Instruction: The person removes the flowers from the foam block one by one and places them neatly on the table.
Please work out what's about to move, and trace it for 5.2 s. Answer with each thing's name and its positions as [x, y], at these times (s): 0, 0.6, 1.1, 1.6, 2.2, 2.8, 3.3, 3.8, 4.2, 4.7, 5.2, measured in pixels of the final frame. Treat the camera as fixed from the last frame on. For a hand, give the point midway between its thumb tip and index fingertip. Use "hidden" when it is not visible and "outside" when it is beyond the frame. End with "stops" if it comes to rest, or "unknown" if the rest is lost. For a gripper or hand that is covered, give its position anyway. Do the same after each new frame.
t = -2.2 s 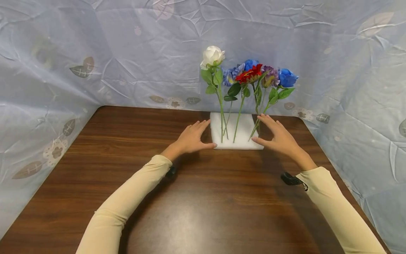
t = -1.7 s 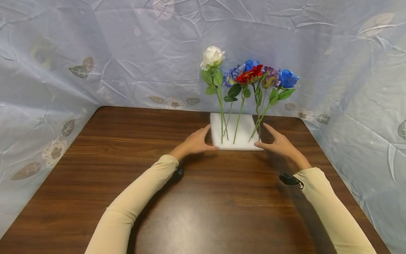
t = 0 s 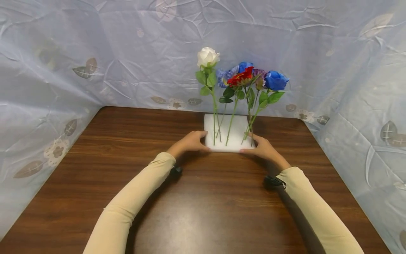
white foam block: [228, 133] [211, 133] [200, 132] [191, 131] [177, 130] [166, 128] stops
red flower: [244, 83] [221, 83] [209, 83] [199, 82] [183, 82] [169, 82] stops
purple flower: [259, 81] [239, 80] [228, 79] [216, 77] [199, 75] [187, 75] [190, 75] stops
large white rose: [211, 81] [189, 80] [175, 79] [162, 78] [143, 77] [128, 76] stops
left hand: [209, 140] [191, 140] [181, 140] [171, 139] [157, 138] [144, 136] [145, 135] [148, 134] stops
right hand: [242, 141] [225, 140] [215, 139] [205, 137] [192, 136] [180, 135] [180, 135] [184, 128] stops

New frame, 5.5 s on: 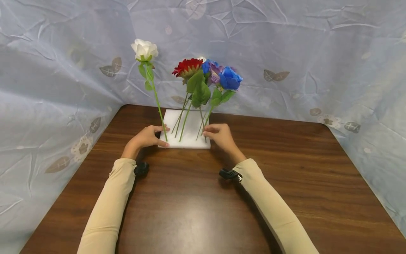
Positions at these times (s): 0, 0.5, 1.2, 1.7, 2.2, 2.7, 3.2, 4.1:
red flower: [195, 84] [200, 83] [191, 81] [213, 73] [252, 71] [259, 89] [247, 108] [230, 121]
right hand: [203, 131] [203, 130] [204, 126] [217, 124] [237, 125] [245, 134] [244, 147] [231, 153]

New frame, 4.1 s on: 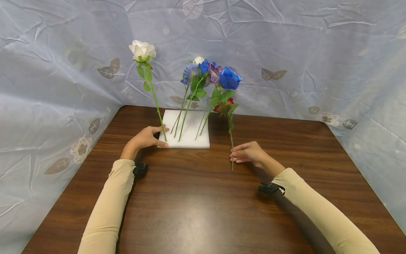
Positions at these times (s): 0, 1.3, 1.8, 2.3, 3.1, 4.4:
red flower: [230, 121] [222, 125] [221, 120] stops
right hand: [231, 152] [224, 155] [225, 146] [211, 134] [200, 129] [196, 128]

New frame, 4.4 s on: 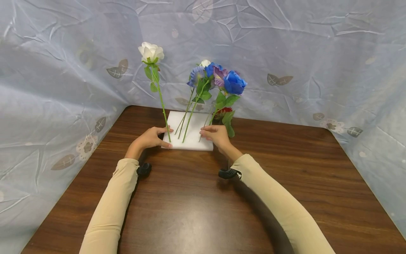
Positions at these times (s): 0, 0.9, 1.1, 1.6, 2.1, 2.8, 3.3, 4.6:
purple flower: [219, 81] [213, 83] [211, 83] [207, 83] [207, 81] [199, 86] [196, 88] [257, 89]
right hand: [200, 130] [199, 130] [198, 131] [197, 130] [195, 129] [194, 136] [201, 140] [246, 136]

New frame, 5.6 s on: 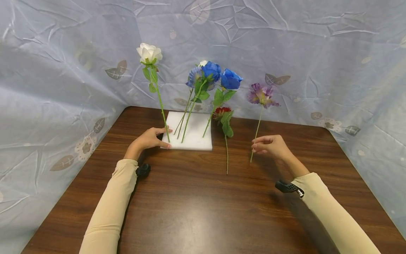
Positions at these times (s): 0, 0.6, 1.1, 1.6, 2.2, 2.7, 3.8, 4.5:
purple flower: [262, 107] [246, 115] [242, 120] [240, 122] stops
right hand: [251, 144] [247, 151] [243, 152] [240, 153] [235, 154] [233, 155] [234, 155] [235, 145]

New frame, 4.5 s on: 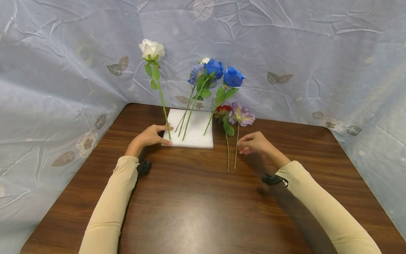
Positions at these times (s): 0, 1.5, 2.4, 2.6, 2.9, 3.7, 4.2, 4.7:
right hand: [236, 144] [170, 109] [164, 113] [164, 114] [164, 115] [163, 118] stops

